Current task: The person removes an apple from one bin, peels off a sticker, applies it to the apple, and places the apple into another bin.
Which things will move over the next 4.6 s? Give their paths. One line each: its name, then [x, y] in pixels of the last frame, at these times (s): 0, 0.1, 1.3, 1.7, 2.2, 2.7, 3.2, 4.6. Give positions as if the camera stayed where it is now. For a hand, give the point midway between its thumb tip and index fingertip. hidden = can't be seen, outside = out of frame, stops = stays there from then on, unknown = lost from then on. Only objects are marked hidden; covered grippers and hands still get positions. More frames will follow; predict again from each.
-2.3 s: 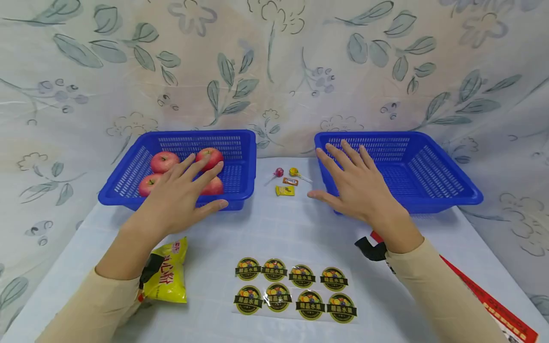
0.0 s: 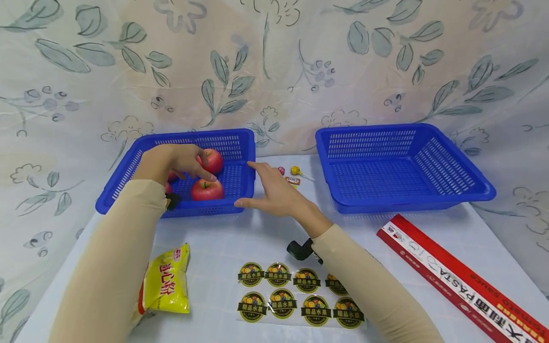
red apple: [207, 191] [207, 191] [211, 181] [204, 173] [203, 176] [229, 190] [266, 206] [292, 223]
left hand: [213, 174] [214, 178] [212, 181] [206, 170] [203, 178] [233, 190] [267, 208] [291, 223]
right hand: [243, 181] [243, 181] [244, 183] [244, 184] [249, 184] [272, 191] [292, 200] [305, 222]

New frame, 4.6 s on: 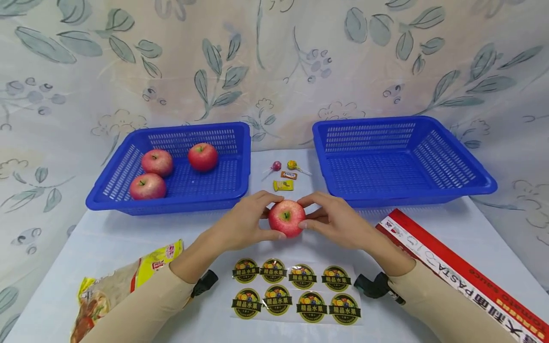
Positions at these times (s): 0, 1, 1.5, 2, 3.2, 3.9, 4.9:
round black and gold sticker: [245, 271] [245, 271] [245, 271] [245, 271] [245, 271] [247, 266] [253, 259]
left hand: [286, 219] [278, 212] [255, 241] [237, 280] [241, 284] [240, 284] [236, 284]
right hand: [300, 218] [302, 212] [296, 223] [269, 241] [252, 260] [256, 258] [262, 251]

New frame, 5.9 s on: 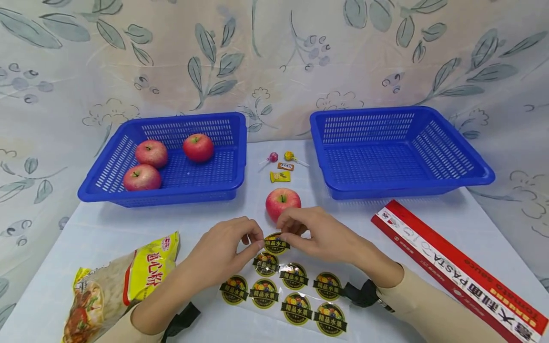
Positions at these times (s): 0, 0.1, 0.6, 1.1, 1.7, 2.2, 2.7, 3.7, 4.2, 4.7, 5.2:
round black and gold sticker: [275, 244] [277, 241] [282, 228] [284, 223] [285, 220] stops
left hand: [264, 245] [265, 243] [271, 233] [272, 227] [273, 223] [273, 222] [275, 221] [275, 216] [277, 219] stops
right hand: [282, 237] [284, 237] [295, 229] [297, 221] [297, 219] [298, 218] [298, 213] [292, 205] [294, 207] [290, 209] [288, 208]

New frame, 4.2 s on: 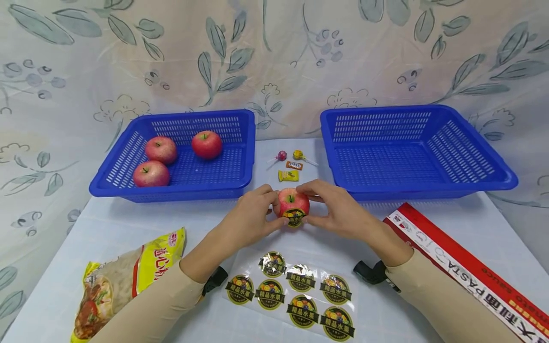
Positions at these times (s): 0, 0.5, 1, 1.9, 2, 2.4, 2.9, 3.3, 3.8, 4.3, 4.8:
red apple: [292, 205] [292, 205] [292, 205] [308, 219] [314, 223] [343, 218] [373, 172] [375, 139] [365, 126] [358, 131] [354, 140]
round black and gold sticker: [294, 217] [294, 217] [294, 217] [308, 232] [315, 237] [347, 233] [378, 185] [379, 150] [367, 134] [359, 138] [356, 146]
left hand: [284, 219] [285, 221] [283, 221] [294, 195] [299, 191] [323, 180] [340, 169] [344, 169] stops
right hand: [302, 208] [298, 209] [296, 208] [310, 220] [315, 224] [345, 220] [377, 173] [379, 139] [369, 123] [359, 129] [356, 138]

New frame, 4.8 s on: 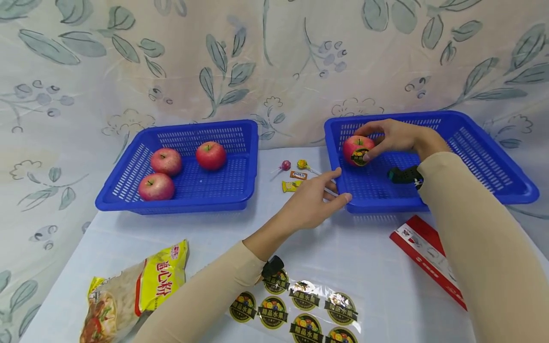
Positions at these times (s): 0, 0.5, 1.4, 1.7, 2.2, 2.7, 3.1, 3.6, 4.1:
left hand: [349, 182] [346, 182] [282, 189] [242, 181] [208, 162] [206, 143] [206, 137] [210, 151] [210, 153]
right hand: [362, 147] [362, 145] [326, 158] [298, 179] [256, 188] [246, 191] [247, 189] stops

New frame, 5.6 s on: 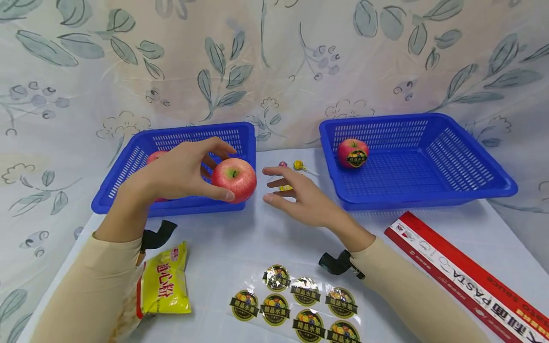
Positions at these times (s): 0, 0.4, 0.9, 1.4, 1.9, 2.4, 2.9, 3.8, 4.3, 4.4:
red apple: [234, 180] [263, 200] [294, 212] [297, 221] [298, 217] stops
round black and gold sticker: [276, 278] [276, 278] [276, 278] [276, 278] [276, 278] [276, 278] [276, 278] [277, 270] [283, 262] [284, 262]
left hand: [236, 176] [264, 199] [295, 212] [297, 221] [285, 222] [266, 272] [263, 277] [269, 267] [267, 273] [271, 265]
right hand: [265, 184] [280, 199] [309, 210] [310, 218] [320, 219] [314, 239] [297, 253] [284, 266] [292, 260] [294, 260]

